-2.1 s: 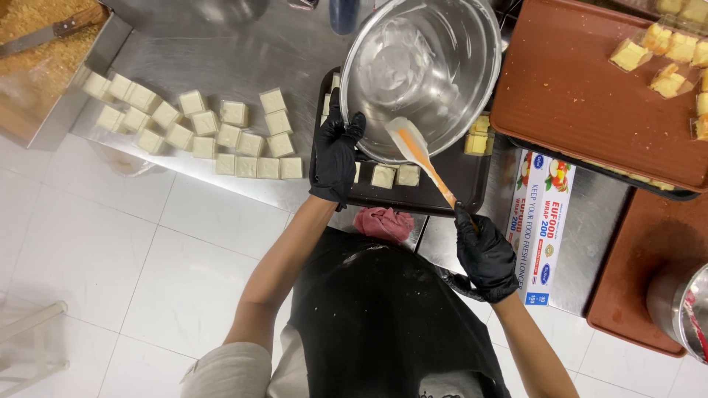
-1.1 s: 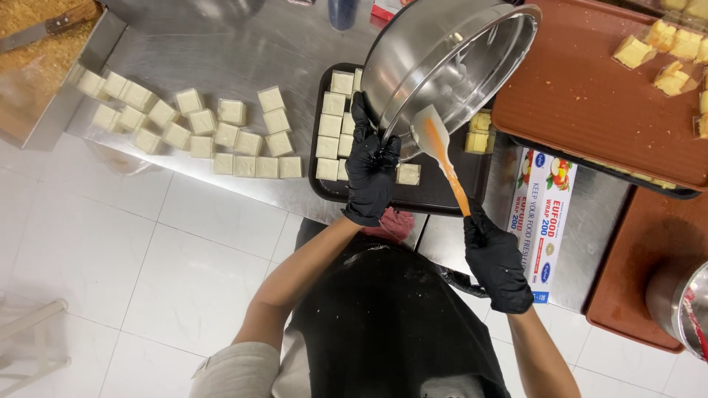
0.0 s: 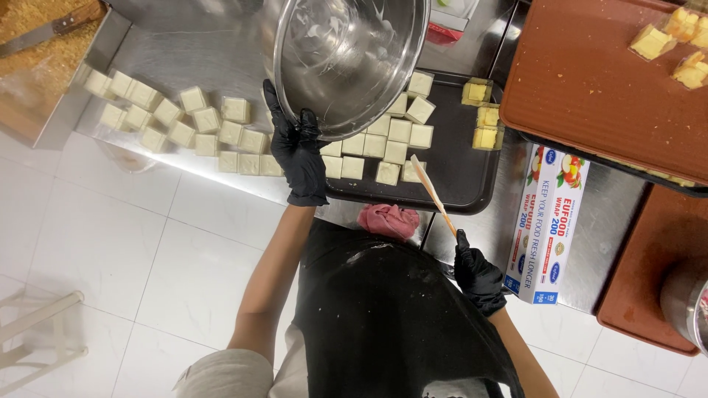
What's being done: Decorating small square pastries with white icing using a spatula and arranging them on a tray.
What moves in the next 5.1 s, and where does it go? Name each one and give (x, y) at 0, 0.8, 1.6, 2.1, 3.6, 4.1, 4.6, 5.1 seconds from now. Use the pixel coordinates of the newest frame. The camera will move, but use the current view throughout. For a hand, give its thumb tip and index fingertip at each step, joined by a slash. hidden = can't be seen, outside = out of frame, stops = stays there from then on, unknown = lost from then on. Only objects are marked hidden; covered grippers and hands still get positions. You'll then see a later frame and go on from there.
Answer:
steel mixing bowl: (347, 55) (400, 120) (249, 16) (247, 23) stops
orange-handled spatula: (435, 197) (257, 22) stops
square white-iced pastry: (412, 171) (412, 171) (412, 171) (439, 176) (439, 172) (442, 172) (439, 174) (453, 121)
left hand: (310, 114)/(270, 85) (327, 135)/(331, 136) (224, 60)/(238, 62) (257, 153)/(247, 137) (324, 177)/(323, 168) (324, 179)/(323, 170) (325, 179)/(324, 171) (339, 186)/(337, 174)
right hand: (464, 258)/(463, 233) (511, 168)/(518, 126) (428, 190)/(450, 167) (430, 190)/(446, 170) (429, 182)/(440, 174) (428, 186)/(448, 169) (428, 189)/(450, 167) (385, 200)/(400, 168)

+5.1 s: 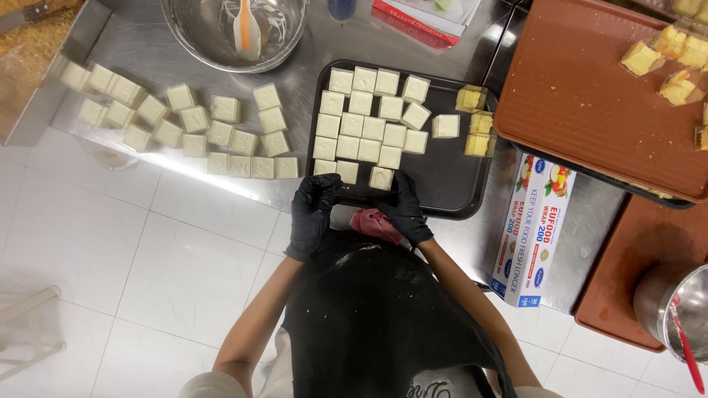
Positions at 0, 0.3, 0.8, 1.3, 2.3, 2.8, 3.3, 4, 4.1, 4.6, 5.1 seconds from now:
square white-iced pastry: (381, 178) (377, 173) (417, 180) (420, 181) (422, 177) (426, 178) (419, 180) (424, 179) (426, 180) (417, 182) (415, 174)
left hand: (333, 192)/(332, 180) (334, 190)/(333, 180) (330, 193)/(326, 179) (335, 195)/(335, 182) (340, 202)/(340, 187) (341, 204)/(341, 187) (342, 204)/(342, 188) (341, 205)/(339, 187) (341, 204)/(339, 187) (341, 202)/(340, 188) (269, 188)/(259, 181)
right hand: (378, 203)/(394, 171) (372, 189)/(384, 161) (408, 193)/(427, 171) (411, 195)/(431, 172) (410, 188)/(432, 168) (418, 191)/(436, 171) (409, 191)/(429, 168) (414, 191)/(435, 170) (416, 189)/(440, 170) (410, 194)/(427, 171) (416, 193)/(437, 163)

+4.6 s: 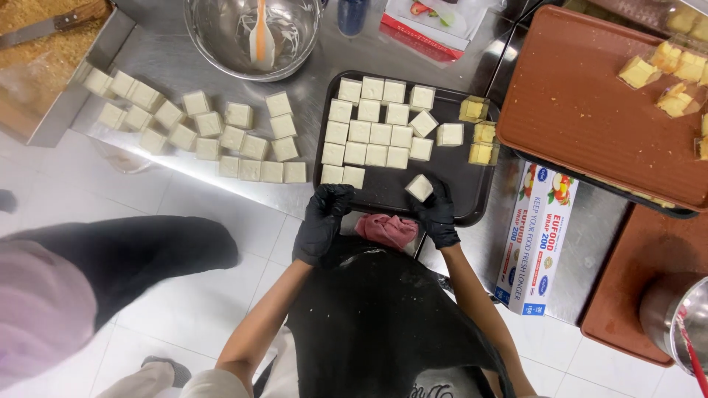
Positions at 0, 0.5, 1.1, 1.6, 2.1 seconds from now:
square white-iced pastry: (419, 188) (417, 180) (408, 186) (387, 194) (387, 194)
row of four white-iced pastries: (262, 170) (262, 170) (262, 170) (262, 170) (250, 193)
left hand: (344, 206)/(343, 191) (275, 189)/(266, 182) (290, 203)/(226, 183) (286, 197)/(228, 176) (268, 208)/(240, 176)
right hand: (411, 200)/(429, 178) (418, 200)/(438, 170) (405, 202)/(408, 191) (339, 227)/(344, 189) (302, 209)/(299, 170)

